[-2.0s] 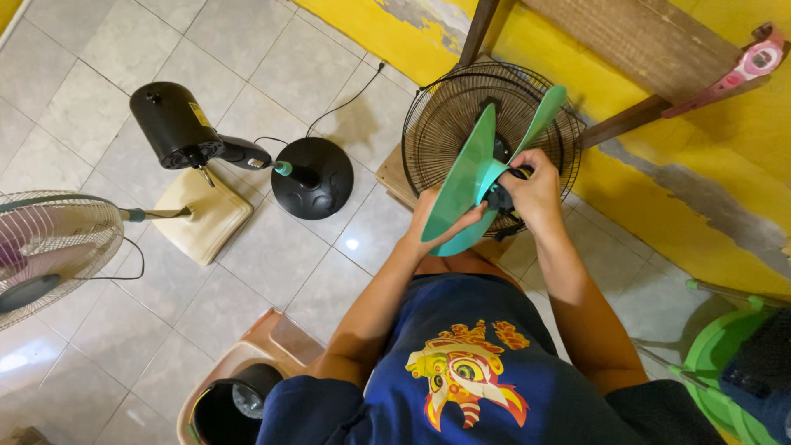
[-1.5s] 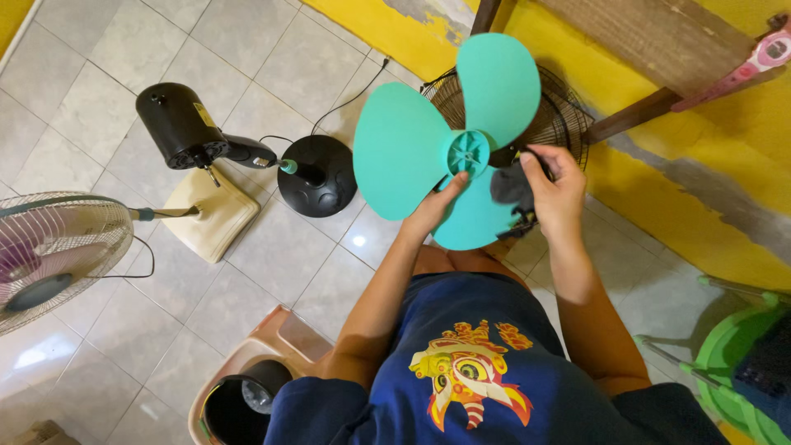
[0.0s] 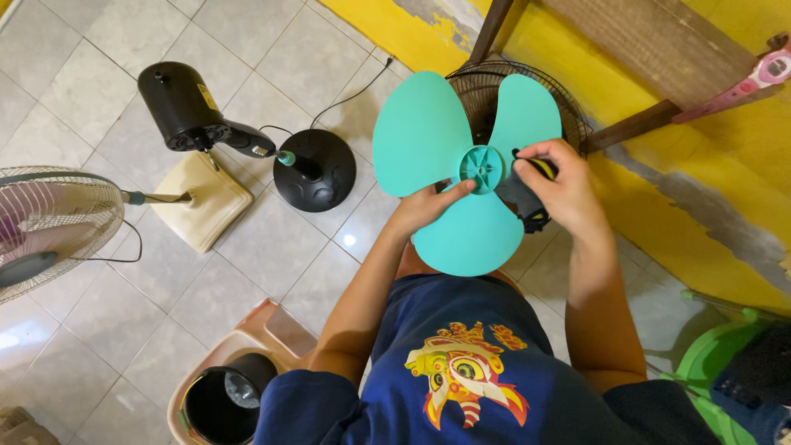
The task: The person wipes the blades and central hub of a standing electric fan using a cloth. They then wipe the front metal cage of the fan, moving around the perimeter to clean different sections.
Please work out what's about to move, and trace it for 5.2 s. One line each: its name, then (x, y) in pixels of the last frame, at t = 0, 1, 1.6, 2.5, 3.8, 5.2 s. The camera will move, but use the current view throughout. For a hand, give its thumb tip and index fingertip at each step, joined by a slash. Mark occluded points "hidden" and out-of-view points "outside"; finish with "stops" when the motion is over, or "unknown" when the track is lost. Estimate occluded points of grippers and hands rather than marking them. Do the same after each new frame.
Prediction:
dark grey cloth with yellow trim: (525, 190) (497, 189) (498, 206) (494, 180) (505, 184) (489, 197)
left hand: (474, 183)/(467, 164) (471, 181)/(464, 173) (482, 205)/(477, 192) (472, 183)/(465, 174) (472, 180)/(461, 176) (479, 191)/(472, 182)
right hand: (515, 165)/(520, 156) (508, 162)/(517, 155) (490, 175)/(493, 164) (478, 197)/(482, 174) (506, 165)/(522, 157) (490, 176)/(494, 162)

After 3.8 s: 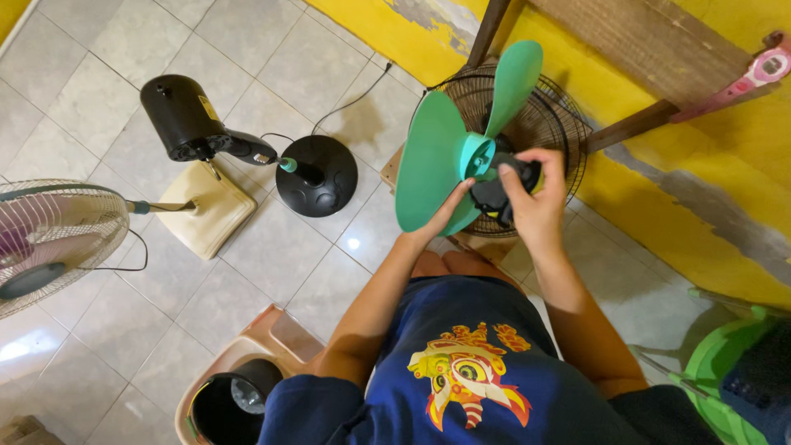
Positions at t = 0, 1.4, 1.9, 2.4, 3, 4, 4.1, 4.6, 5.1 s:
teal three-blade fan propeller: (477, 157) (485, 169) (485, 172) (480, 159) (491, 161) (489, 172) (489, 166) (475, 167) (478, 165)
dark grey cloth with yellow trim: (503, 188) (487, 201) (484, 203) (499, 197) (491, 207) (496, 199) (501, 202) (540, 218) (548, 197)
left hand: (471, 184)/(460, 180) (478, 195)/(471, 186) (474, 192)/(473, 182) (468, 182)/(465, 179) (480, 186)/(473, 179) (484, 198)/(475, 189) (481, 198)/(468, 179) (450, 190)/(471, 167) (448, 202)/(436, 211)
right hand: (504, 168)/(519, 161) (488, 180)/(492, 166) (491, 193)/(488, 178) (513, 175)/(514, 165) (498, 188)/(502, 175) (507, 187)/(506, 177) (515, 180)/(508, 175) (516, 207)/(511, 199) (530, 197)/(534, 187)

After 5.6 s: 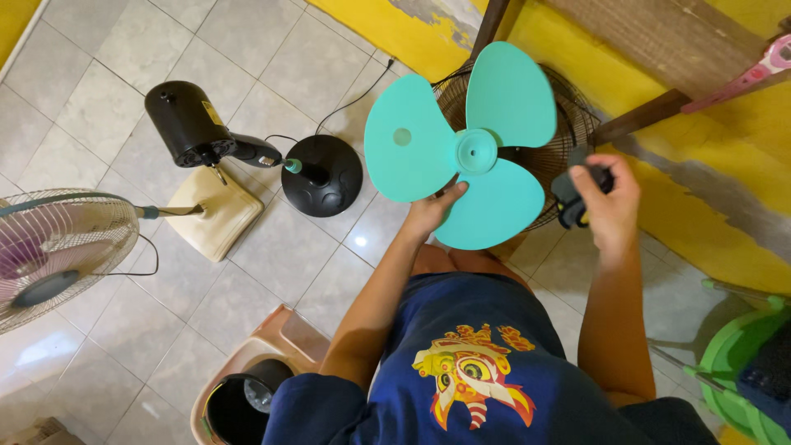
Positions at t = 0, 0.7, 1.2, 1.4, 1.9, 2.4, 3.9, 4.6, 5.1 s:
teal three-blade fan propeller: (476, 151) (490, 151) (484, 147) (486, 148) (495, 169) (465, 149) (435, 168) (450, 170) (483, 181)
dark grey cloth with yellow trim: (576, 188) (452, 194) (436, 191) (449, 197) (400, 196) (512, 143) (517, 163) (484, 209) (538, 215)
left hand: (463, 186)/(459, 168) (466, 203)/(462, 176) (462, 205)/(461, 179) (463, 201)/(462, 185) (458, 188)/(457, 174) (458, 183)/(454, 169) (430, 196)/(428, 184) (443, 194)/(442, 189) (478, 195)/(474, 183)
right hand: (573, 169)/(584, 159) (457, 198)/(456, 179) (451, 200)/(435, 181) (457, 210)/(444, 192) (423, 203)/(404, 191) (524, 132)/(528, 109) (517, 164)/(527, 145) (485, 205)/(490, 187) (540, 210)/(550, 199)

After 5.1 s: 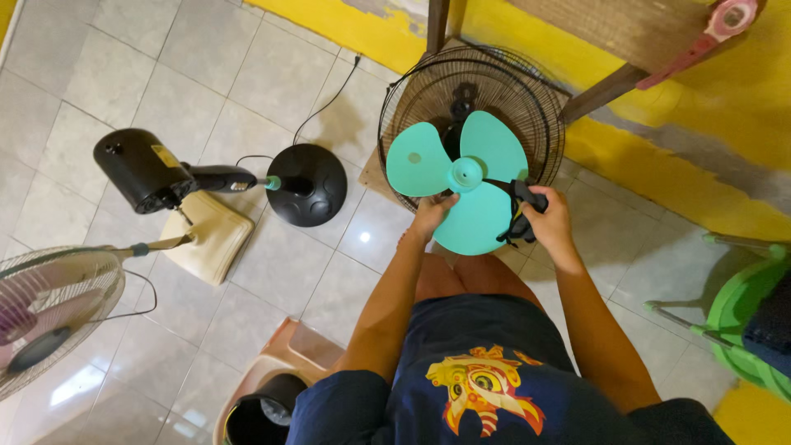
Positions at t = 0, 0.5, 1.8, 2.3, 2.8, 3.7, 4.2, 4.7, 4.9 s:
teal three-blade fan propeller: (465, 174) (462, 164) (470, 144) stops
dark grey cloth with yellow trim: (522, 208) (526, 207) (465, 201) (482, 192) (509, 167) (540, 108) (480, 181) (459, 204) (471, 195)
round black blade cap: hidden hidden hidden hidden (458, 107) (489, 100) (468, 192) (460, 203) (457, 208)
left hand: (458, 195)/(453, 182) (467, 168)/(462, 154) (445, 181)/(440, 172) (479, 200)/(482, 189) (456, 115)/(463, 97) (476, 105)/(476, 99) (461, 203)/(459, 187) (452, 215)/(447, 200) (453, 215)/(452, 199)
right hand: (523, 203)/(532, 190) (525, 201)/(533, 187) (487, 197)/(485, 189) (488, 186)/(490, 169) (522, 166)/(524, 161) (539, 116)/(559, 99) (479, 179)/(481, 167) (452, 213)/(463, 195) (474, 190)/(470, 178)

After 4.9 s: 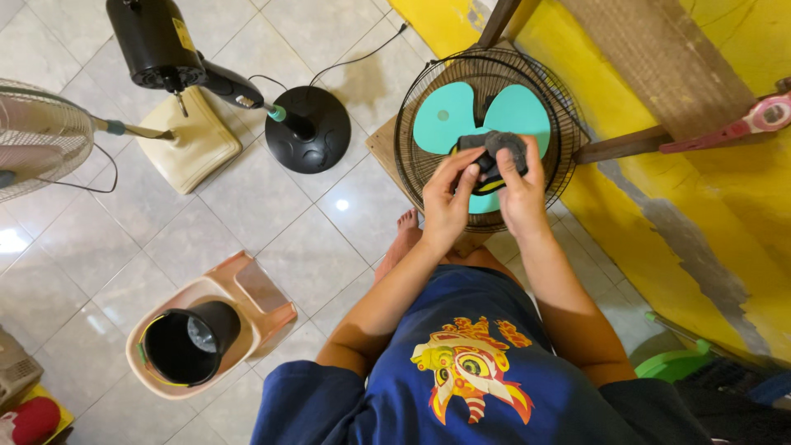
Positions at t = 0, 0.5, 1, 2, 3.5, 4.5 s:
dark grey cloth with yellow trim: (498, 157) (511, 155) (500, 164) (505, 171) (507, 187) (516, 184)
round black blade cap: (483, 163) (490, 156) (469, 152) (480, 166) (451, 170) (458, 150)
left hand: (478, 168)/(481, 152) (479, 168)/(480, 156) (455, 161)/(460, 166) (470, 165)/(478, 159) (452, 181)/(450, 167) (480, 98)/(483, 83)
right hand: (504, 151)/(502, 141) (516, 144)/(513, 139) (498, 154)/(498, 152) (493, 175)/(518, 162) (506, 175)/(512, 171) (515, 176)/(520, 172)

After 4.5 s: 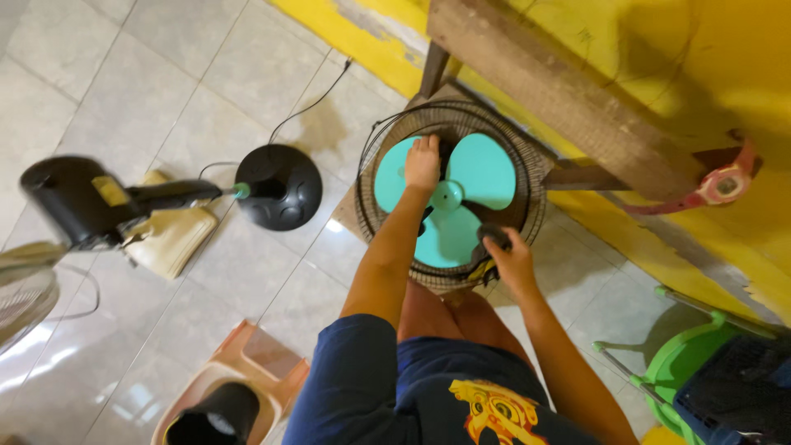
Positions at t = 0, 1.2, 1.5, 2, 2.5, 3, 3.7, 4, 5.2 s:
dark grey cloth with yellow trim: (489, 247) (433, 355) (426, 368) (453, 350) (451, 375) (451, 363) (449, 360) (454, 376) (443, 378)
black ridged lock nut: (431, 137) (418, 324) (417, 324) (426, 340) (425, 348) (419, 357) stops
left hand: (437, 155)/(437, 139) (395, 325)/(431, 294) (395, 329)/(425, 298) (421, 355)/(427, 315) (436, 355)/(429, 337) (425, 365)/(418, 349) (425, 365)/(417, 349) (425, 368)/(415, 354) (424, 360)/(413, 350)
right hand: (486, 240)/(492, 232) (435, 355)/(439, 349) (419, 367)/(421, 361) (440, 345)/(448, 332) (449, 371)/(450, 361) (445, 352)/(454, 337) (438, 356)/(448, 342) (435, 373)/(448, 360) (434, 370)/(435, 362)

